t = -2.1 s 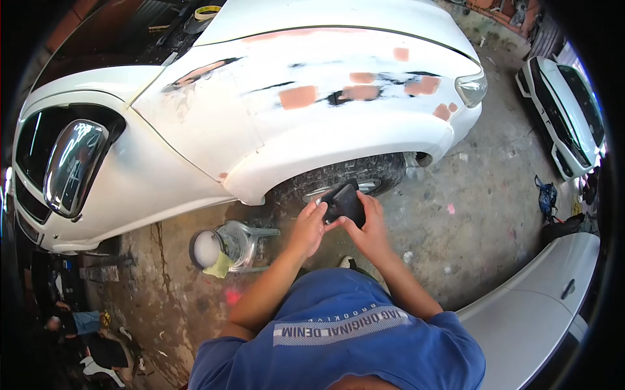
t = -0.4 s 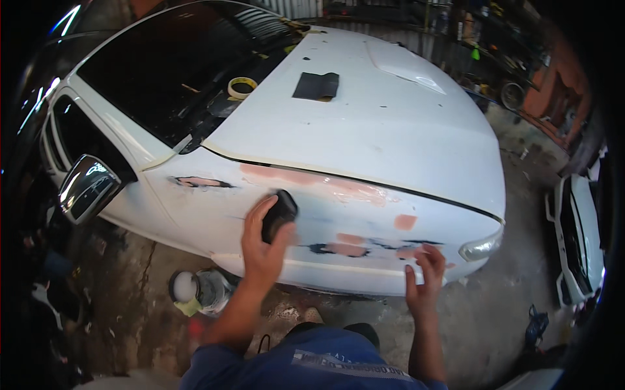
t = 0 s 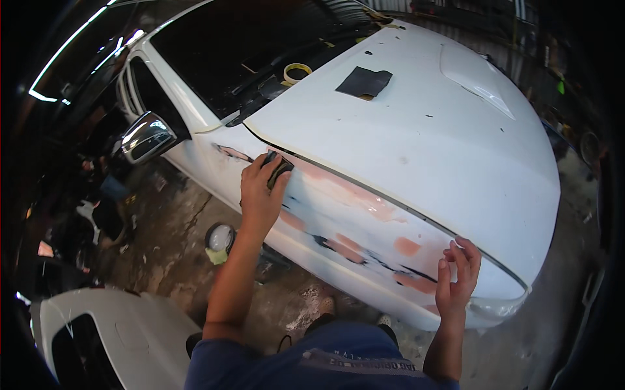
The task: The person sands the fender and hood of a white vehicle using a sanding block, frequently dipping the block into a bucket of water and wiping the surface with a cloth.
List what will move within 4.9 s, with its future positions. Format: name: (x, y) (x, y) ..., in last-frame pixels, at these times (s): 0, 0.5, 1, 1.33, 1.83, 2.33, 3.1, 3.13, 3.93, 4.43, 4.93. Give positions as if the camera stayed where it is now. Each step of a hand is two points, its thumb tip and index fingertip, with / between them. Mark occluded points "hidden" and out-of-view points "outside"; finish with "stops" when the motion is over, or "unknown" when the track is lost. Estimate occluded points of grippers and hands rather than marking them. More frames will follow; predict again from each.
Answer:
short black sanding block: (277, 168) (260, 165) (256, 167) (261, 167) (259, 158) (272, 172) (259, 166) (265, 173) (273, 169) (304, 190) (284, 167)
left hand: (286, 176)/(277, 159) (270, 162)/(262, 150) (260, 166)/(252, 152) (265, 166)/(258, 154) (270, 161)/(261, 151) (276, 167)/(267, 157) (267, 167)/(260, 156) (269, 169)/(261, 158) (283, 173)/(274, 163) (304, 183)/(296, 171) (297, 171)/(286, 160)
right hand: (444, 262)/(449, 245) (444, 272)/(449, 256) (451, 275)/(453, 260) stops

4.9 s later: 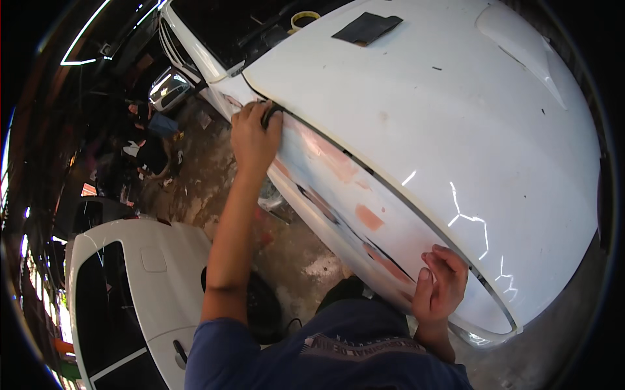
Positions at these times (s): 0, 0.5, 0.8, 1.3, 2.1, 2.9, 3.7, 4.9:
short black sanding block: (270, 115) (313, 149) (320, 153) (330, 169) (240, 188) (269, 225) (239, 210) hidden
left hand: (282, 119)/(273, 108) (319, 149)/(311, 132) (322, 154)/(313, 136) (340, 181)/(330, 157) (246, 194)/(242, 180) (270, 233)/(269, 215) (235, 207)/(246, 211) (244, 192)/(256, 197)
right hand: (421, 270)/(427, 257) (420, 268)/(425, 257) (420, 268)/(425, 256) (417, 265)/(423, 250) (262, 142)/(274, 108) (371, 218)/(388, 191) (243, 216)/(235, 200) (241, 169)/(243, 176)

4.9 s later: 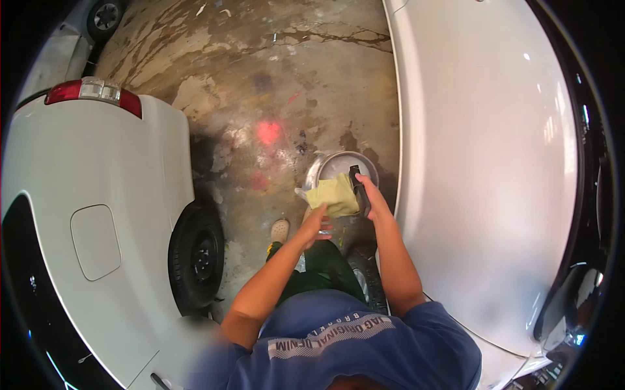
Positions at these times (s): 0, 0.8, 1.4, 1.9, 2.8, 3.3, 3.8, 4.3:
long black sanding block: (358, 189) (385, 214) (320, 326) (289, 346) outside stops
green cloth: (332, 197) (335, 183) (365, 290) outside outside outside stops
left hand: (326, 205)/(326, 209) (338, 174)/(342, 170) (372, 300)/(369, 283) outside outside outside outside outside
right hand: (357, 175)/(346, 181) (391, 202)/(382, 200) (323, 323)/(321, 322) (296, 343)/(296, 341) outside outside stops

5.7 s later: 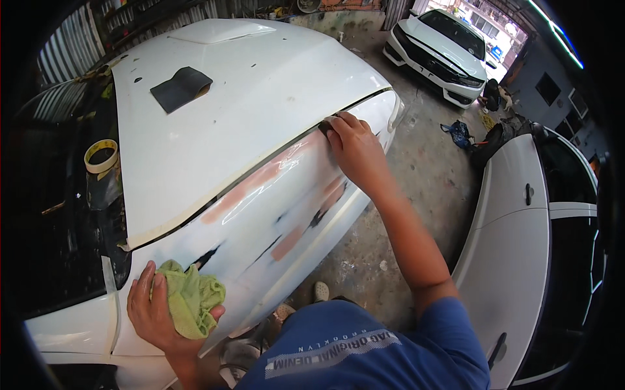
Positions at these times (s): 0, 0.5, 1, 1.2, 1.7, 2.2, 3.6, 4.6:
long black sanding block: (329, 128) (316, 137) (334, 144) (233, 210) (242, 220) (249, 198) (246, 193) (233, 205)
green cloth: (192, 297) (192, 299) (195, 297) (191, 297) (193, 296) (192, 231) (162, 265) (157, 273)
left hand: (220, 306)/(157, 273) (223, 307)/(158, 276) (227, 304)/(163, 272) (224, 303)/(161, 272) (214, 299)/(166, 272) (183, 231)/(173, 204) (153, 270)/(135, 243) (146, 276)/(133, 253)
right hand: (327, 142)/(323, 126) (319, 144)/(316, 128) (320, 145)/(318, 129) (252, 221)/(235, 200) (246, 239)/(221, 229) (260, 238)/(236, 234) (254, 225)/(230, 217) (246, 239)/(220, 235)

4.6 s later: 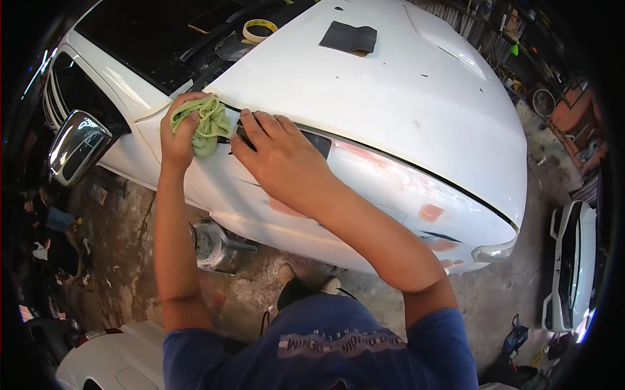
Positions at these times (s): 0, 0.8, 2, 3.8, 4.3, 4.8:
long black sanding block: (283, 140) (375, 175) (345, 180) (335, 190) (259, 149) (308, 170)
green cloth: (203, 122) (201, 130) (208, 173) (197, 173) stops
left hand: (194, 115)/(205, 99) (193, 126)/(197, 105) (209, 182)/(217, 160) (193, 187)/(204, 166) stops
right hand: (264, 167)/(252, 144) (365, 199)/(362, 173) (336, 168)/(355, 157) (343, 158)/(364, 152) (268, 147)/(285, 132) (300, 151)/(320, 140)

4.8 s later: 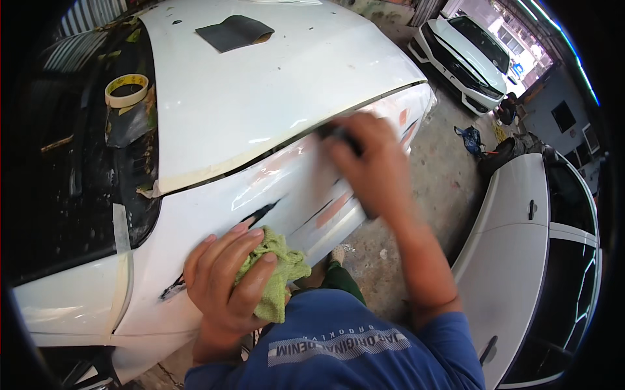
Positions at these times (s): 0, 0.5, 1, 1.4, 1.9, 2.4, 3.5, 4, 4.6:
long black sanding block: (352, 156) (389, 137) (421, 156) (437, 153) (450, 163) (434, 150) (370, 239) (266, 343) hidden
green cloth: (273, 272) (273, 266) (226, 237) (326, 136) (391, 99) (341, 174) (352, 274) (294, 353) (254, 352)
left hand: (293, 284)/(272, 254) (289, 275)/(270, 251) (226, 241)/(214, 210) (324, 145)/(326, 126) (415, 108)/(415, 100) (366, 163)/(361, 123) (344, 265)/(328, 251) (271, 349)/(262, 344) (241, 352)/(240, 353)
right hand: (328, 149)/(333, 126) (378, 116)/(380, 105) (418, 144)/(417, 127) (438, 150)/(436, 132) (451, 158)/(449, 143) (434, 147)/(430, 130) (381, 241)/(364, 233) (275, 332)/(260, 327) (323, 312)/(314, 300)

